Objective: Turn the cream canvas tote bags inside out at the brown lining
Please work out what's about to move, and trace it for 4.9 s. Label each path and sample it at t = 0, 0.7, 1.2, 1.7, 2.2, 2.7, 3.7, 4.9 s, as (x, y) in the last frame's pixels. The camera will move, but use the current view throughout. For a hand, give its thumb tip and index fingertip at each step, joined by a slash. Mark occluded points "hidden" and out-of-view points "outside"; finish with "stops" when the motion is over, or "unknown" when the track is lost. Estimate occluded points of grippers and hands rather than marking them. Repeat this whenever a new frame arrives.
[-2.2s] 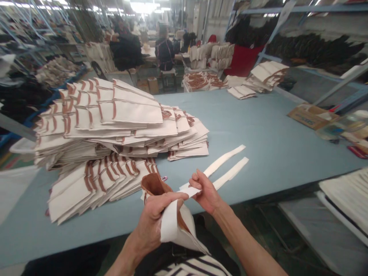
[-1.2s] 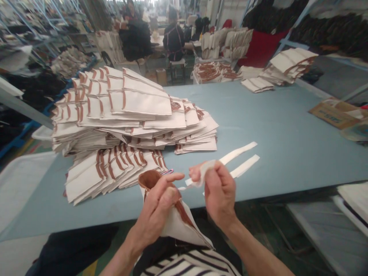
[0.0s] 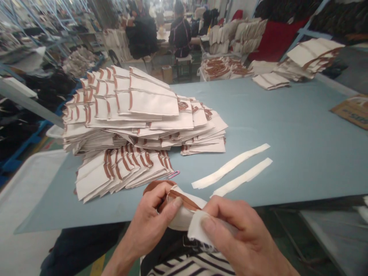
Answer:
cream canvas tote bag with brown lining: (178, 207) (176, 193) (180, 190) (180, 187) (180, 183) (180, 181) (189, 196) (186, 205)
white fabric strip: (198, 226) (208, 196) (207, 189) (204, 187) (204, 184) (202, 185) (202, 195) (192, 209)
left hand: (181, 195)/(178, 207) (190, 192)/(190, 196) (189, 187)/(191, 189) (190, 181)/(188, 187) (188, 175)/(189, 186) (185, 178)/(188, 185) (186, 181)/(189, 194) (180, 176)/(183, 185)
right hand: (200, 212)/(211, 238) (195, 183)/(197, 196) (194, 177)/(195, 188) (193, 174)/(193, 185) (192, 172)/(194, 183) (191, 174)/(195, 187) (191, 174)/(200, 188) (239, 249)/(247, 261)

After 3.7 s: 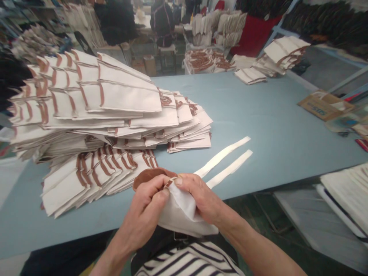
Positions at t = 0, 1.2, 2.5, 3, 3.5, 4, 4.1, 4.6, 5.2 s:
cream canvas tote bag with brown lining: (171, 205) (168, 216) (194, 231) (195, 216) (200, 205) (185, 204) (184, 208) (183, 217) (185, 231)
white fabric strip: (185, 202) (175, 220) (197, 261) (198, 235) (215, 234) (207, 239) (205, 243) (202, 265) outside
left hand: (168, 189)/(171, 204) (160, 184)/(165, 193) (170, 215)/(181, 218) (178, 201)/(197, 191) (183, 193)/(188, 204) (183, 204)/(180, 213) (183, 206)/(182, 215) (182, 223)/(183, 238) (183, 229)/(170, 248)
right hand: (172, 181)/(183, 194) (225, 248)/(233, 259) (182, 226)/(198, 221) (191, 180)/(198, 200) (202, 195)/(216, 209) (197, 197)/(201, 207) (195, 202)/(199, 210) (198, 220)/(196, 231) (194, 231)/(216, 242)

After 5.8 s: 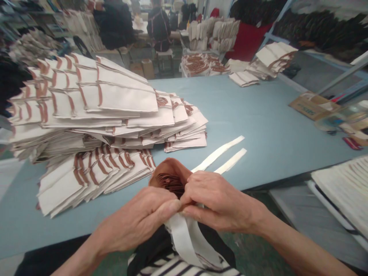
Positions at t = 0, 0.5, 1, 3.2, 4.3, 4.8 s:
cream canvas tote bag with brown lining: (179, 209) (182, 208) (185, 199) outside hidden hidden
white fabric strip: (183, 239) (199, 242) (221, 248) hidden hidden hidden
cream canvas tote bag with brown lining: (58, 187) (58, 187) (58, 187) (58, 187) (45, 178) (45, 183)
left hand: (175, 201)/(163, 224) (184, 217)/(176, 244) (209, 223)/(204, 244) outside (44, 189)/(44, 186) (64, 189)/(65, 188)
right hand: (181, 206)/(185, 211) (188, 205)/(194, 216) (194, 183)/(197, 201) unknown

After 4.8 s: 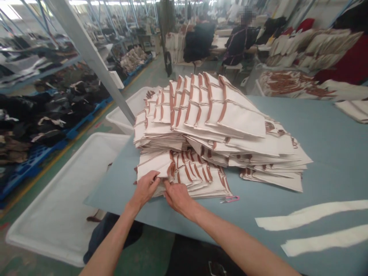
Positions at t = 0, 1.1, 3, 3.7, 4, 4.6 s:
cream canvas tote bag with brown lining: (154, 167) (180, 198) (282, 242) (265, 232) (243, 236) (263, 218)
small fanned stack of cream tote bags: (193, 176) (193, 176) (191, 176) (196, 183) stops
left hand: (163, 178)/(161, 176) (199, 215)/(203, 217) (179, 161)/(175, 155) (185, 177)/(180, 170) (184, 177)/(180, 170) (186, 171)/(184, 171)

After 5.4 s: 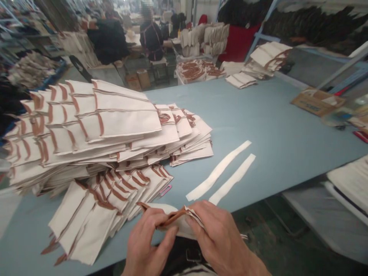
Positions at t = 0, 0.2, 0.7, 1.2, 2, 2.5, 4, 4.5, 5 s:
cream canvas tote bag with brown lining: (178, 220) (183, 223) (185, 241) (177, 257) outside (190, 271) (179, 253) (177, 257) (174, 244)
left hand: (170, 224)/(170, 224) (180, 224)/(181, 230) (170, 250)/(170, 269) (170, 268)/outside outside (191, 271)/outside (173, 247)/(177, 266) (170, 244)/(175, 266) (181, 255)/(177, 275)
right hand: (189, 215)/(184, 223) (188, 220)/(184, 226) (206, 241)/(205, 247) (188, 266)/(202, 275) outside (201, 268)/outside (188, 268)/(195, 263) (184, 268)/(192, 258) (185, 263)/(196, 263)

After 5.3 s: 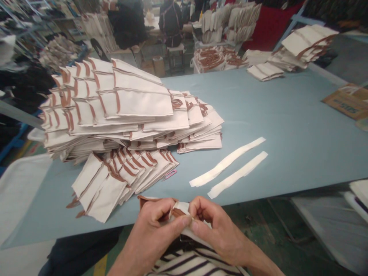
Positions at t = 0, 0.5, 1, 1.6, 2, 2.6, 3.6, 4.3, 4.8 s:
cream canvas tote bag with brown lining: (178, 212) (178, 204) (179, 209) (181, 203) (183, 208) (146, 199) (161, 194) stops
left hand: (184, 213)/(171, 229) (180, 208)/(171, 229) (173, 196)/(166, 219) unknown
right hand: (185, 221)/(195, 224) (187, 215)/(197, 223) (183, 221)/(191, 226) (176, 220)/(184, 218) (190, 193)/(191, 198) (191, 186)/(194, 182) (204, 177)/(204, 176) (214, 169)/(214, 169) (231, 160)/(232, 157)

